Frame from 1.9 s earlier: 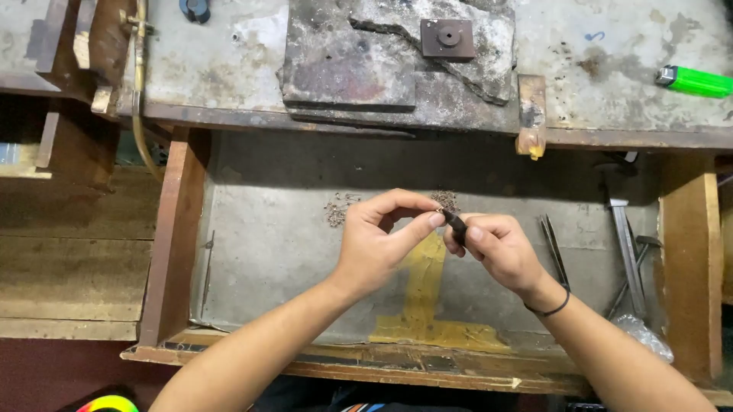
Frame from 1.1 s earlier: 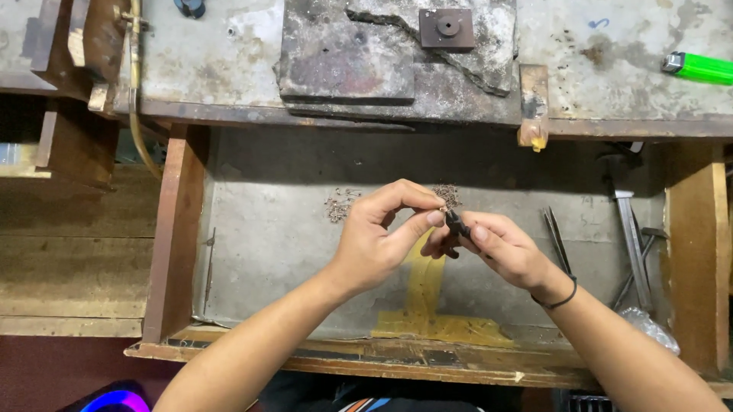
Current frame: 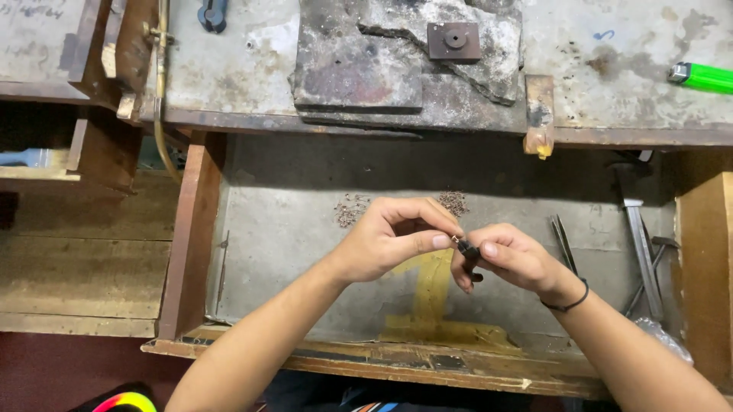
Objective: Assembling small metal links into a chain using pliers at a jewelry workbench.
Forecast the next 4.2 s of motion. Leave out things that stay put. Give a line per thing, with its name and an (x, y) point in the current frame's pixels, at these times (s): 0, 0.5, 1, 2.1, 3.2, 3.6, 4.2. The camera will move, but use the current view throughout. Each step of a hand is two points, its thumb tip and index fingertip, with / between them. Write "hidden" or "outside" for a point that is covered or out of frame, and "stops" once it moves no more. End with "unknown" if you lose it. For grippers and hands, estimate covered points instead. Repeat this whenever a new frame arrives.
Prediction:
small dark pliers: (471, 255) (468, 254) (470, 253) (462, 222) (462, 224) (478, 211) (493, 206)
small metal wire link: (454, 238) (453, 235) (453, 234) (445, 198) (441, 197) (450, 196) hidden
left hand: (451, 240)/(461, 231) (451, 234)/(462, 229) (451, 232)/(462, 228) (440, 203)/(443, 198) (435, 198)/(440, 193) (386, 192)/(389, 183) (353, 197)/(360, 187)
right hand: (485, 246)/(465, 277) (477, 244)/(460, 277) (476, 238)/(484, 277) (469, 225)/(472, 255) (459, 218)/(467, 256) (480, 212)/(498, 237) (488, 211)/(507, 234)

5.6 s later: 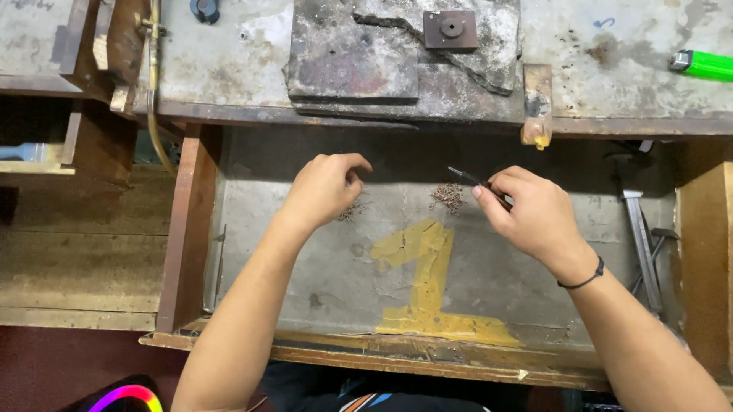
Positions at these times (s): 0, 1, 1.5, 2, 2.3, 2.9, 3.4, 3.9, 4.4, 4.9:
small dark pliers: (486, 188) (463, 200) (459, 202) (460, 203) (460, 201) (471, 193) (471, 193) (470, 195) (473, 192) (492, 188)
small metal wire link: hidden (429, 178) (430, 181) (432, 181) (430, 182) (432, 188) (436, 185) (436, 187) (440, 190) (437, 197)
left hand: (352, 184)/(363, 176) (424, 187)/(426, 175) (421, 189)/(426, 176) (425, 190)/(424, 179) (428, 190)/(424, 181) (427, 194)/(425, 185) (431, 195)/(436, 176) (430, 196)/(434, 175) (439, 204)/(437, 178) (432, 203)/(435, 155)
right hand: (480, 191)/(496, 210) (458, 203)/(473, 216) (455, 203)/(468, 223) (455, 198)/(470, 226) (454, 200)/(470, 219) (465, 193)/(476, 211) (464, 196)/(477, 213) (465, 196)/(478, 214) (465, 192)/(479, 208) (463, 197)/(482, 215)

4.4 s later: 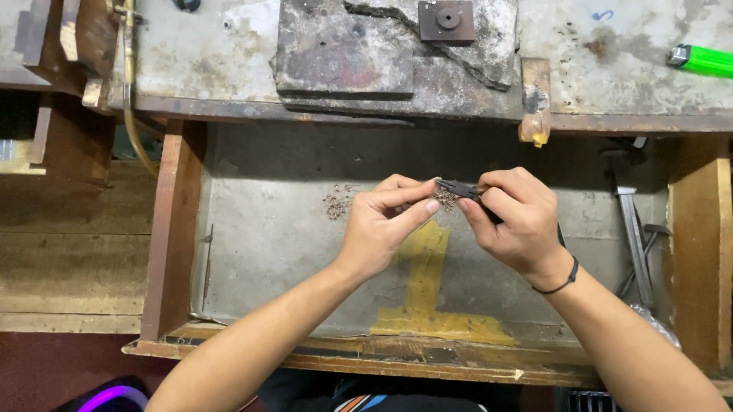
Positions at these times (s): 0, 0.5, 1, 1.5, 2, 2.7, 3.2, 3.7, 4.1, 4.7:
small dark pliers: (472, 193) (492, 189) (490, 187) (474, 200) (470, 203) (461, 207) (458, 209) (454, 212) (454, 211) (462, 209)
small metal wire link: (439, 191) (436, 199) (454, 204) (448, 215) (447, 215) (439, 194) stops
left hand: (438, 207)/(437, 180) (431, 205)/(434, 156) (439, 217)/(447, 182) (448, 222)/(453, 206) (447, 219)/(450, 207) (432, 197)/(435, 184) stops
right hand: (464, 193)/(479, 209) (463, 199)/(482, 217) (455, 201)/(461, 199) (452, 217)/(450, 214) (446, 220)/(444, 212) (461, 209)/(470, 235) (456, 210)/(468, 235) (456, 210)/(459, 243) (457, 210)/(462, 244) (457, 212)/(472, 234)

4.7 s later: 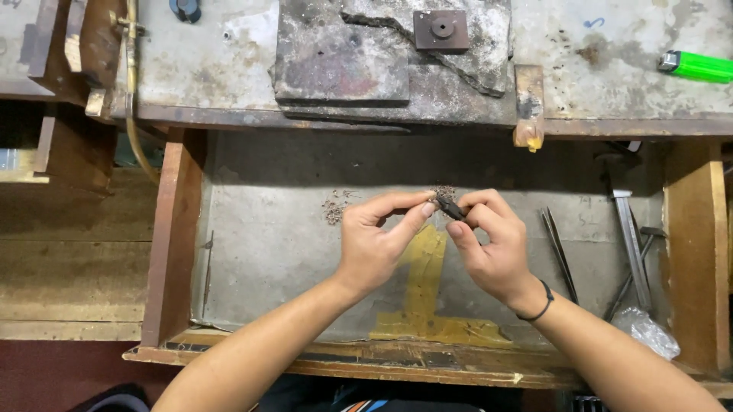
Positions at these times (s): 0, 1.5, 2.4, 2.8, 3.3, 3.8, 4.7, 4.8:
small dark pliers: (458, 214) (452, 234) stops
left hand: (430, 205)/(430, 190) (431, 205)/(434, 190) (436, 216)/(435, 201) (435, 214)/(435, 201) (433, 213)/(433, 202) (433, 213)/(434, 201) stops
right hand: (453, 217)/(469, 239) (467, 227)/(464, 258) (465, 229)/(435, 254) (464, 228)/(449, 261) (458, 229)/(448, 257) (459, 227)/(456, 257) (467, 221)/(459, 255) (466, 225)/(445, 253)

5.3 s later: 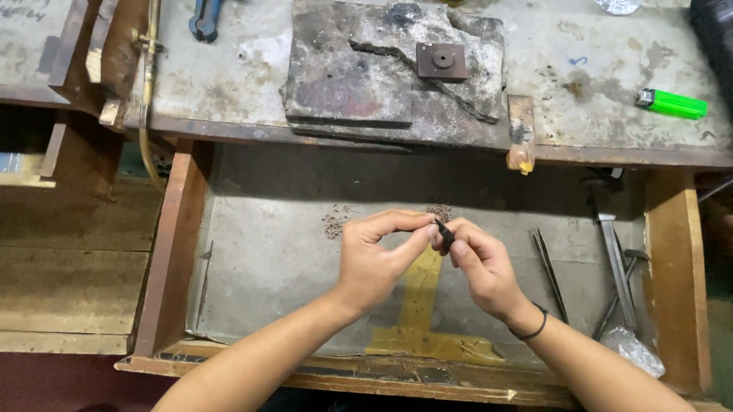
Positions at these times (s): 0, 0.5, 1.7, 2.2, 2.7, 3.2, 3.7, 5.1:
small dark pliers: (449, 240) (451, 241) (451, 241) (454, 252) (458, 265) (458, 269) (463, 278) (449, 233)
small metal wire link: (435, 222) (438, 222) (437, 224) (442, 229) (445, 248) (445, 253) (445, 263) (433, 212)
left hand: (434, 231)/(435, 220) (432, 227)/(436, 218) (437, 229)/(434, 218) (436, 229)/(442, 217) (444, 249)/(452, 238) (443, 256)/(452, 244) (445, 267)/(455, 256) (429, 218)/(433, 213)
right hand: (453, 240)/(455, 267) (460, 240)/(459, 270) (456, 240)/(461, 269) (470, 246)/(464, 277) (469, 261)/(448, 289) (467, 263)/(459, 292) (471, 267)/(477, 300) (454, 233)/(459, 267)

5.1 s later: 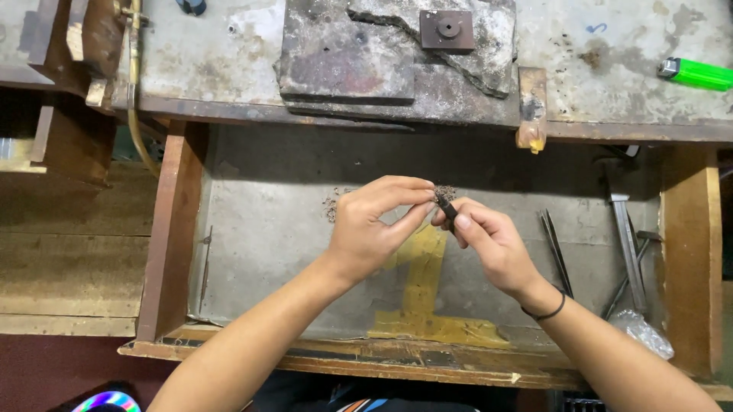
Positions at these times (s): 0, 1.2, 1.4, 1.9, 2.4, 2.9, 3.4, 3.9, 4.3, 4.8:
small dark pliers: (452, 216) (471, 206) (482, 197) (486, 199) (478, 201) (480, 210) (467, 212) stops
small metal wire link: hidden hidden hidden hidden (358, 188) (368, 178) (382, 163) (419, 171) (430, 185) (433, 186)
left hand: (431, 201)/(436, 195) (386, 179)/(388, 166) (346, 191)/(351, 186) (340, 197)/(345, 191) (346, 197)/(347, 196) (355, 183)/(366, 176) (370, 171)/(378, 162) (417, 186)/(416, 172) (426, 197)/(427, 185) (427, 199)/(429, 185)
right hand: (458, 216)/(463, 251) (469, 209)/(488, 228) (480, 201)/(495, 214) (480, 201)/(493, 206) (479, 208)/(490, 216) (475, 214)/(485, 218) (459, 218)/(475, 224) (454, 211)/(470, 225) stops

